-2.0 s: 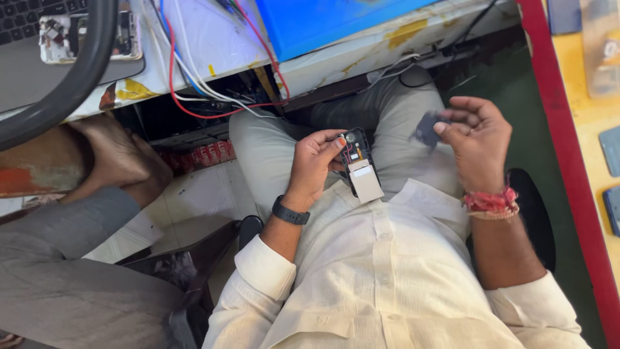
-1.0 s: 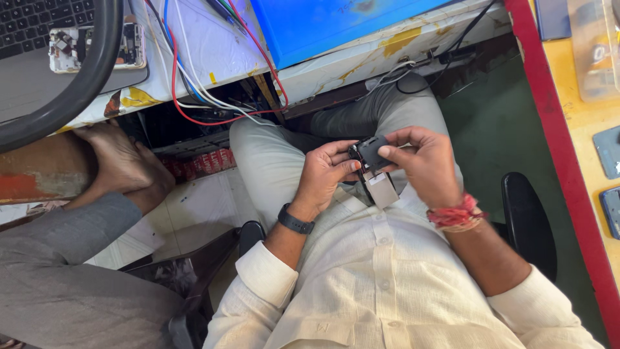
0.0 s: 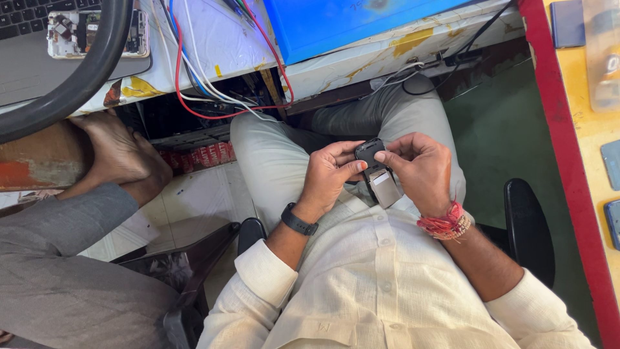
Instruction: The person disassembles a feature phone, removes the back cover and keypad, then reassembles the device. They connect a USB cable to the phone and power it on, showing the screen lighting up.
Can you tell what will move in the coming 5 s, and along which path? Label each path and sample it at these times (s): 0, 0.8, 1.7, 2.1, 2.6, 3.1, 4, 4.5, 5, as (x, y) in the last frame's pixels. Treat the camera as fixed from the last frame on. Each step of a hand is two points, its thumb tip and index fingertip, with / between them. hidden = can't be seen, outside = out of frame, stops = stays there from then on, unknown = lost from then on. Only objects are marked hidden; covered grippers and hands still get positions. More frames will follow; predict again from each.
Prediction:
opened black feature phone with silver panel: (378, 174) (371, 173) (355, 173) (353, 171) (361, 177) (363, 181) (364, 188) (366, 181) (362, 185)
small black plastic phone cover: (370, 153) (360, 149) (347, 150) (347, 146) (355, 156) (356, 159) (358, 167) (362, 160) (357, 164)
left hand: (365, 162)/(366, 143) (359, 157)/(360, 142) (352, 148)/(351, 141) (353, 144)/(348, 136) (360, 154)/(359, 146) (360, 154)/(359, 143) (361, 160)/(365, 150) (356, 164)/(360, 146) (360, 160)/(361, 154)
right hand: (381, 153)/(391, 151) (371, 153)/(387, 145) (362, 157)/(360, 151) (361, 150)/(362, 146) (365, 158)/(371, 156) (368, 158)/(366, 158) (369, 160)/(372, 169) (375, 151)/(369, 157) (368, 166)/(363, 162)

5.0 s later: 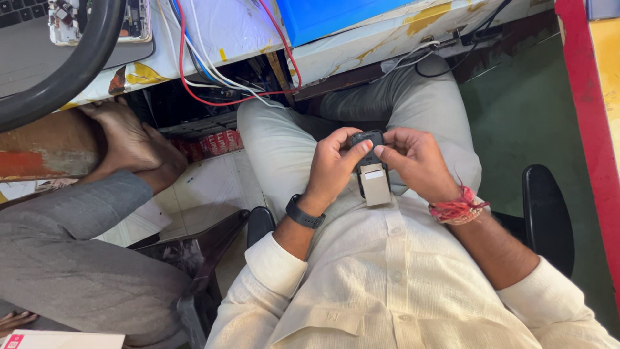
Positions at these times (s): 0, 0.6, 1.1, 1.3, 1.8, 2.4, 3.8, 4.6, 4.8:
small black plastic phone cover: (366, 146) (361, 152) (364, 152) (365, 153) (358, 151) (362, 151) (364, 151) (365, 160) (366, 160)
left hand: (369, 142)/(370, 137) (370, 149)/(373, 140) (366, 147)/(371, 140) (365, 146)/(371, 141) (358, 138)/(365, 132) (363, 143)/(369, 134) (370, 150)/(370, 139) (372, 160)/(371, 149) (373, 160)/(372, 149)
right hand: (378, 149)/(372, 144) (372, 158)/(377, 151) (373, 159)/(374, 151) (373, 159)/(373, 152) (371, 156)/(367, 143) (379, 153)/(371, 143) (376, 153)/(378, 148) (378, 163)/(382, 157) (378, 162)/(383, 157)

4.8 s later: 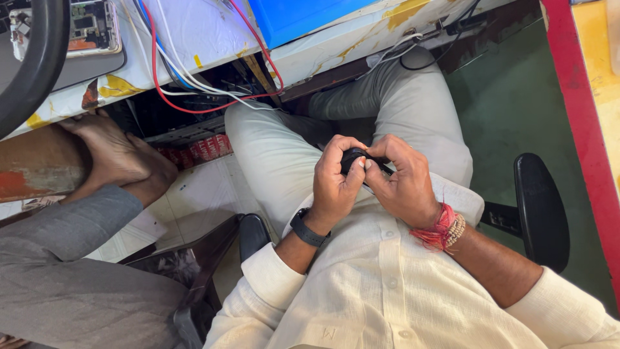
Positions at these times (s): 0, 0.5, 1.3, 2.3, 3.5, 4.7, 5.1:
opened black feature phone with silver panel: (365, 169) (364, 169) (361, 162) (359, 166) (355, 160) (348, 155) (346, 153)
small black plastic phone cover: (355, 159) (352, 153) (348, 153) (347, 158) (432, 137) (396, 137) (395, 136)
left hand: (362, 159)/(361, 148) (359, 148)/(361, 138) (330, 135)/(349, 130) (324, 138)/(347, 137) (319, 146)/(332, 130) stops
right hand: (367, 161)/(372, 155) (366, 154)/(365, 146) (367, 159)/(366, 148) (365, 161)/(368, 153) (443, 145)/(431, 134) (420, 123)/(387, 126) (417, 129)/(386, 129)

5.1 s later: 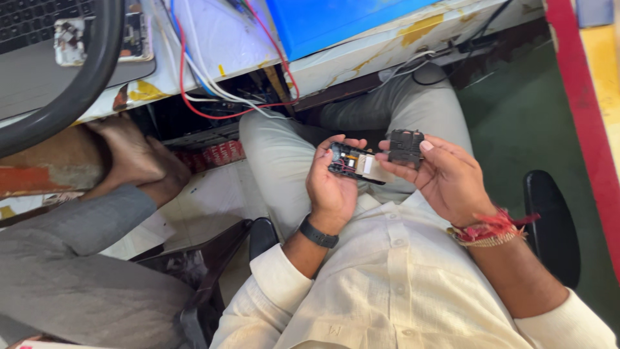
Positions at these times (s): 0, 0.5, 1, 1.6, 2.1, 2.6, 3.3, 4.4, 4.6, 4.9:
opened black feature phone with silver panel: (356, 163) (358, 163) (361, 165) (363, 166) (370, 166) (376, 164) (382, 165) (380, 163) stops
small black plastic phone cover: (405, 148) (371, 167) (381, 161) (373, 167) (359, 164) stops
left hand: (329, 153)/(340, 137) (333, 158)/(340, 141) (331, 156)/(339, 140) (340, 158)/(348, 140) (339, 159)/(353, 141) (340, 162)/(356, 143) (339, 160)/(360, 141) (336, 158)/(358, 140) (333, 158)/(357, 140) (343, 168)/(361, 139)
right hand: (426, 142)/(397, 141) (368, 183)/(365, 154) (380, 176)/(382, 149) (371, 183)/(371, 160) (361, 184)/(365, 166) (368, 185)/(370, 175) (373, 188)/(371, 179) (370, 187)/(367, 177) (371, 185)/(366, 177) (374, 183)/(361, 171)

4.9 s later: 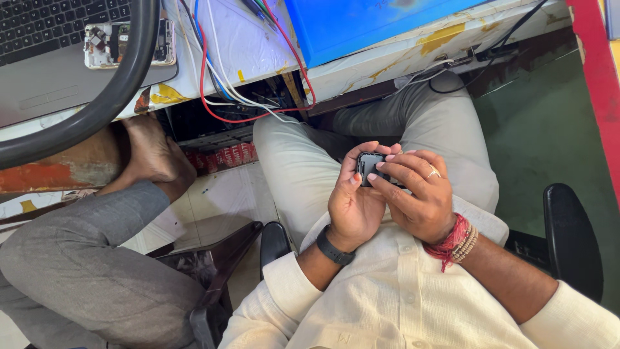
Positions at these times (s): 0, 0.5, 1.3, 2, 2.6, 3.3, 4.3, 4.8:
opened black feature phone with silver panel: (387, 172) (389, 174) (388, 170) (390, 170) (396, 171) (387, 181) (394, 188) (397, 192)
small black plastic phone cover: (373, 169) (375, 169) (375, 166) (377, 167) (380, 168) (374, 168) (384, 171) (385, 174)
left hand: (355, 174)/(373, 146) (366, 174)/(376, 148) (375, 174)/(375, 142) (381, 178)/(378, 144) (384, 187)/(380, 144) (370, 167)/(378, 152) (378, 171)/(384, 164) (377, 171)/(382, 171)
right hand: (385, 191)/(372, 178) (387, 191)/(375, 179) (383, 181)/(386, 174) (385, 179)/(392, 172) (389, 186)/(391, 177) (389, 174)/(392, 162) (396, 167)/(393, 160) (394, 170)/(392, 164)

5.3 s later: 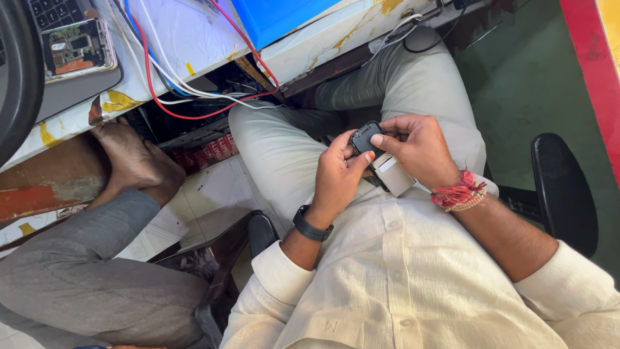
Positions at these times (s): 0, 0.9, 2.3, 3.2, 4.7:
opened black feature phone with silver panel: (382, 160) (378, 162) (360, 166) (363, 163) (367, 158)
left hand: (371, 152)/(367, 130) (364, 148)/(363, 133) (350, 137)/(352, 138) (355, 141)/(353, 131) (355, 153)/(360, 143)
right hand: (375, 139)/(374, 131) (372, 141)/(367, 136) (365, 143)/(362, 145) (372, 151)/(358, 138) (375, 145)/(372, 124)

